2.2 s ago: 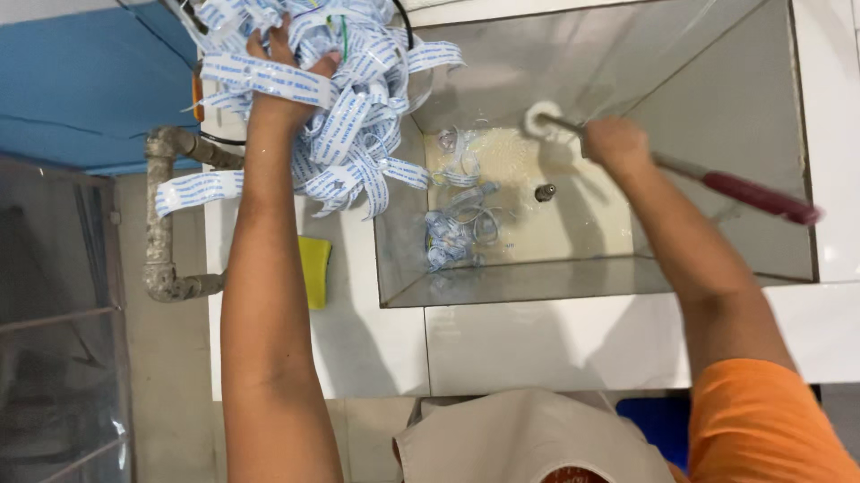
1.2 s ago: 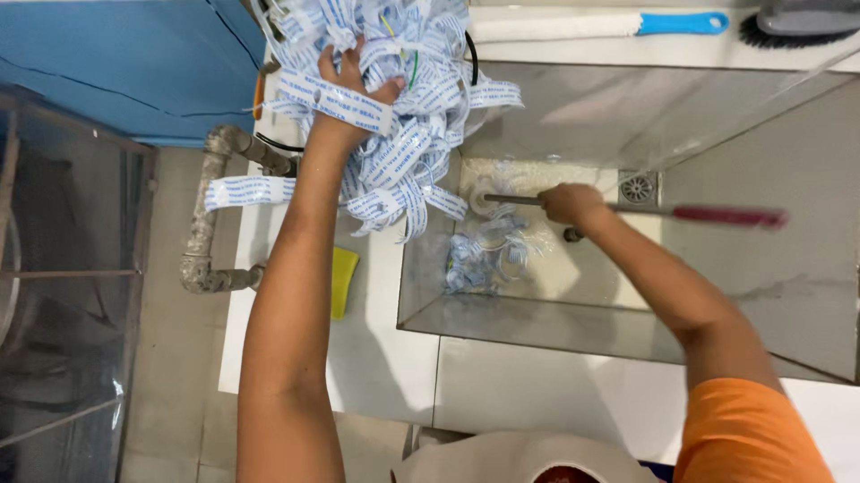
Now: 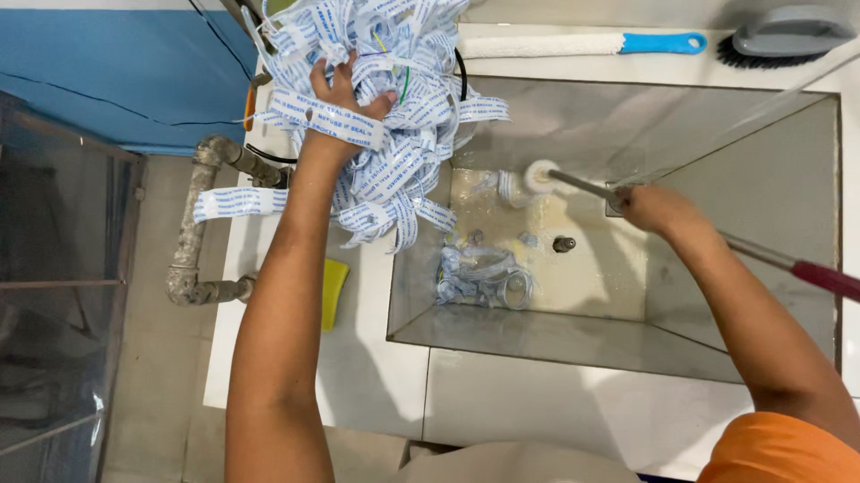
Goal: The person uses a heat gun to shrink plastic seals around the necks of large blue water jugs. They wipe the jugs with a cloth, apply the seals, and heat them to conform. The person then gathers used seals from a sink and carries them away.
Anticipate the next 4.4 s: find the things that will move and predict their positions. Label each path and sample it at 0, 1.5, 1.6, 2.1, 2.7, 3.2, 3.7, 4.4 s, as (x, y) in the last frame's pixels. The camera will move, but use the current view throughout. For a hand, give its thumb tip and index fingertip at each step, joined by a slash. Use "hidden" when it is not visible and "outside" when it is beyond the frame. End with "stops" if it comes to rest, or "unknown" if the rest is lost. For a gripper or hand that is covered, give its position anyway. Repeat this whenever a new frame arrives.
long brush with red handle and white head: (705, 232) (648, 227) stops
tangled handful of blue-and-white plastic seals: (481, 275) (481, 275) (481, 275) (481, 275) (483, 227) (495, 200) stops
left hand: (392, 99)/(346, 50) (381, 133)/(335, 79) (381, 135)/(334, 80) (386, 126)/(348, 89) (391, 121)/(354, 91) (390, 119)/(355, 90) unknown
right hand: (619, 207)/(612, 202) (442, 170)/(436, 170) (437, 183)/(432, 184) (531, 258)/(529, 256) (462, 302)/(457, 302) (477, 250)/(473, 246) (524, 271)/(526, 270) (554, 270)/(557, 272)

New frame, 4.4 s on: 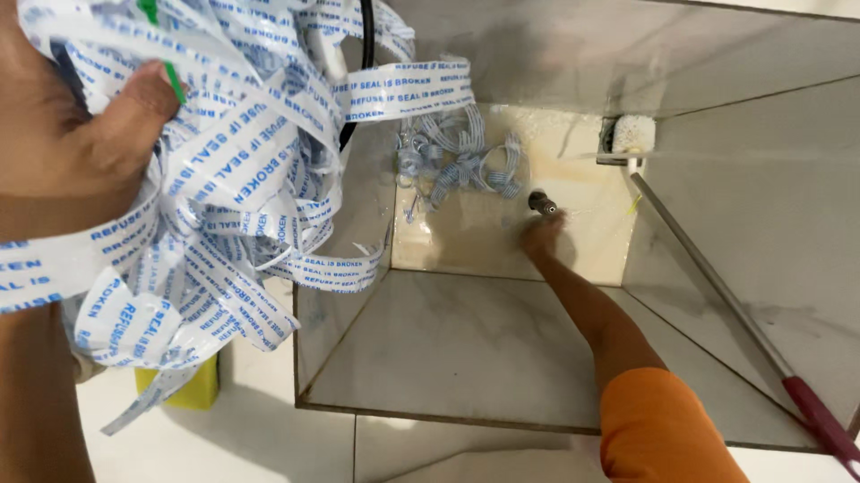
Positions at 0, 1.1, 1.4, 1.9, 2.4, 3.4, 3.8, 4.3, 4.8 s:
tangled handful of blue-and-white plastic seals: (454, 158) (454, 158) (454, 158) (454, 158) (454, 158) (454, 158) (460, 153) (468, 146) (476, 139)
left hand: (147, 90)/outside (154, 121)/(126, 79) (144, 100)/(58, 8) unknown
right hand: (529, 213)/(532, 214) (574, 214)/(574, 218) (468, 213)/(468, 218) (595, 258)/(599, 268) (571, 264)/(574, 276) (528, 110)/(536, 109) (406, 113)/(412, 106) (396, 167)/(405, 149) (490, 133)/(488, 104)

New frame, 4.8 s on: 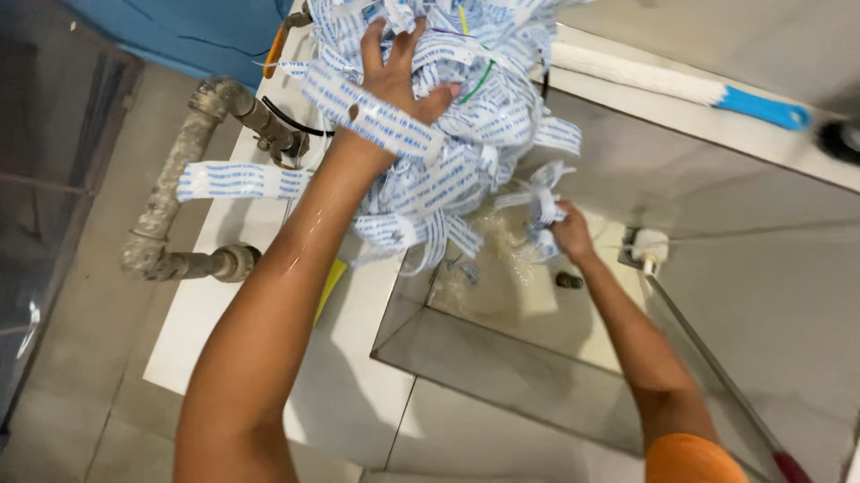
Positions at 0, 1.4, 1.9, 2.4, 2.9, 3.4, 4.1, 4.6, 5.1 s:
tangled handful of blue-and-white plastic seals: (542, 211) outside (417, 30) hidden hidden hidden hidden hidden hidden
small clump of blue-and-white plastic seals: hidden hidden hidden (482, 200) (482, 200) hidden hidden hidden (619, 83)
left hand: (452, 97)/(415, 25) (455, 26)/outside (446, 67)/outside (419, 78)/outside (377, 107)/(341, 41) (397, 105)/(358, 39) (412, 99)/(359, 23) (407, 101)/(360, 44) (421, 76)/(365, 4)
right hand: (540, 218)/(543, 198) (406, 70)/outside (469, 25)/outside (618, 91)/(602, 107) (587, 209)/(610, 202) (479, 221)/(480, 204) (450, 246)/(447, 238) (507, 202)/(510, 197) (590, 84)/(599, 85)

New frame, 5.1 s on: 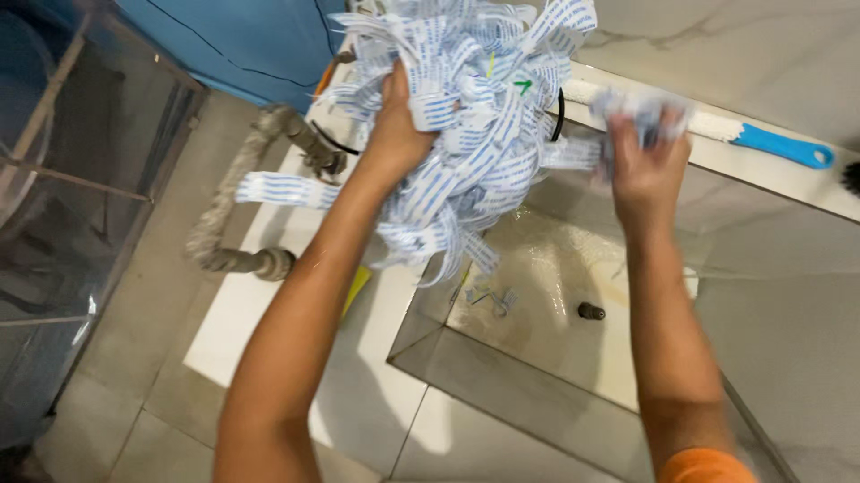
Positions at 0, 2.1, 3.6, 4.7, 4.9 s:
small clump of blue-and-white plastic seals: (642, 121) (441, 80) (329, 162) hidden hidden
left hand: (452, 110)/(405, 47) (452, 106)/(412, 35) (380, 171)/(382, 146) (428, 139)/(426, 127) (429, 137)/(430, 122)

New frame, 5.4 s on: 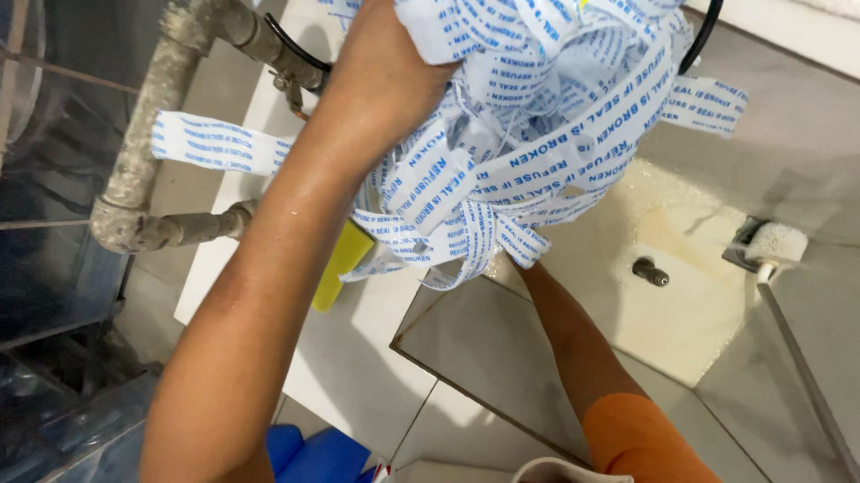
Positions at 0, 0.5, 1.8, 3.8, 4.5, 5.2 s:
left hand: (477, 30)/(474, 8) (473, 36)/(458, 23) (478, 36)/(462, 23) outside (438, 22)/outside (431, 63)/outside
right hand: (505, 209)/(508, 207) (457, 219)/(460, 218) (469, 215)/(472, 216) unknown

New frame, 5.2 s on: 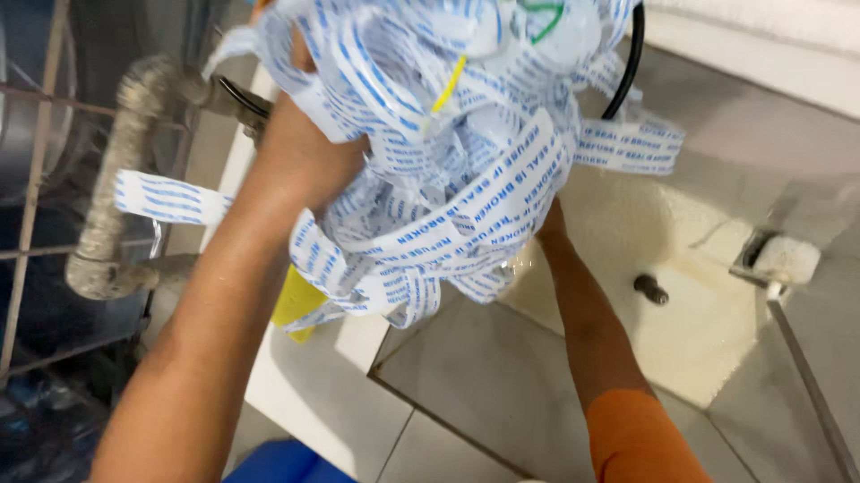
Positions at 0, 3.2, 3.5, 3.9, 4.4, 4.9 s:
left hand: (396, 108)/(384, 47) (483, 18)/outside (478, 19)/outside (409, 68)/(407, 37) (382, 95)/(394, 79) (379, 100)/(387, 83)

